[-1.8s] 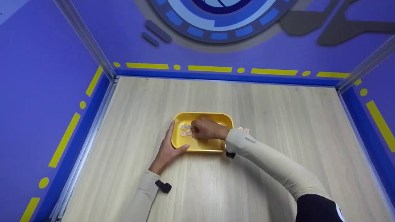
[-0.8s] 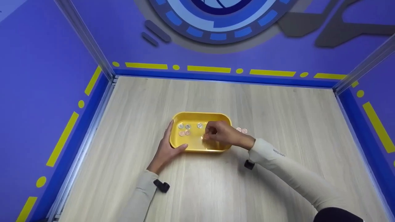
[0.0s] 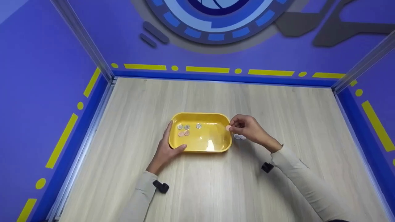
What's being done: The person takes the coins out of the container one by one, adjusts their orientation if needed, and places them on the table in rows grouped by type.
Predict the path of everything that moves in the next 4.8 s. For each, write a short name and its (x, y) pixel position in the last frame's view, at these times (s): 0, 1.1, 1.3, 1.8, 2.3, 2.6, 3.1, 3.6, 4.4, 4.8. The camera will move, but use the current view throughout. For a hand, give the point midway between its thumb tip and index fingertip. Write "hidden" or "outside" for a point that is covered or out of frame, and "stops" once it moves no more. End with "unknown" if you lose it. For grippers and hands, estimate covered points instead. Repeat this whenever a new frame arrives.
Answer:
copper coin: (228, 128) (249, 131) (249, 131) (250, 131) (249, 131) hidden hidden hidden (249, 131) (249, 131)
right hand: (231, 130) (251, 133) (252, 133) (253, 134) (251, 132) (244, 130) (229, 127) (218, 127) (204, 130) (201, 134)

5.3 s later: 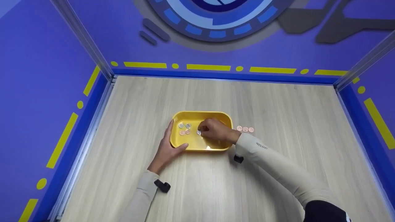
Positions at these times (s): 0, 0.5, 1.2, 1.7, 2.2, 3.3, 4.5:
silver coin: (199, 133) (200, 134) (206, 134) (215, 130) (221, 129) (243, 133) (250, 136)
right hand: (202, 135) (203, 136) (209, 136) (218, 133) (224, 131) (247, 136) (255, 138)

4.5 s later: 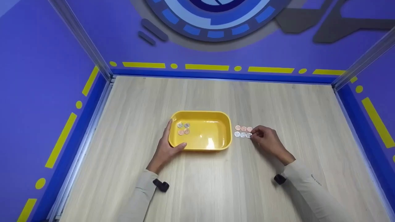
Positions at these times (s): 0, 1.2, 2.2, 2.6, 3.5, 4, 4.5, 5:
right hand: (253, 137) (241, 128) (214, 124) (209, 124) (196, 129) (192, 129) (189, 128) (191, 131)

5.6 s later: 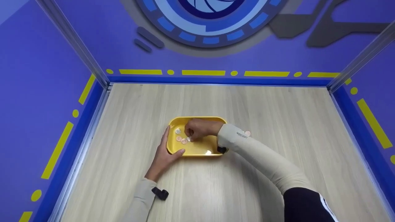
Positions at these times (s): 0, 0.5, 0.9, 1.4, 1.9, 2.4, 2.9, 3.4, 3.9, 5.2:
silver coin: (189, 139) (192, 137) (200, 136) (215, 134) (234, 135) (247, 138) (252, 141) (253, 141) (253, 141) hidden
right hand: (192, 141) (194, 138) (202, 138) (217, 137) (236, 137) (250, 141) (255, 143) (256, 142) (255, 142) (233, 133)

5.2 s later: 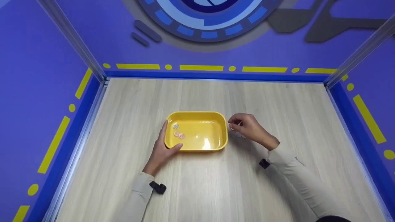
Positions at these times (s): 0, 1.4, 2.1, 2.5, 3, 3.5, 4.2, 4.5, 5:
copper coin: (181, 136) (181, 136) (181, 136) (181, 136) (181, 136) (181, 137) (190, 136) (194, 136) (201, 136)
right hand: (231, 128) (202, 132) (194, 137) (191, 138) (187, 138) (185, 139) (188, 135) (192, 136) (203, 137)

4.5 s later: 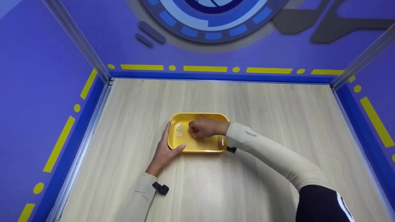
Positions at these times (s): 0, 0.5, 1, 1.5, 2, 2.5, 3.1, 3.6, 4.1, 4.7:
copper coin: (197, 137) (204, 137) (212, 134) (220, 130) (233, 130) (242, 130) (254, 130) stops
right hand: (196, 137) (207, 138) (213, 137) (221, 132) (235, 132) (243, 132) (255, 132) stops

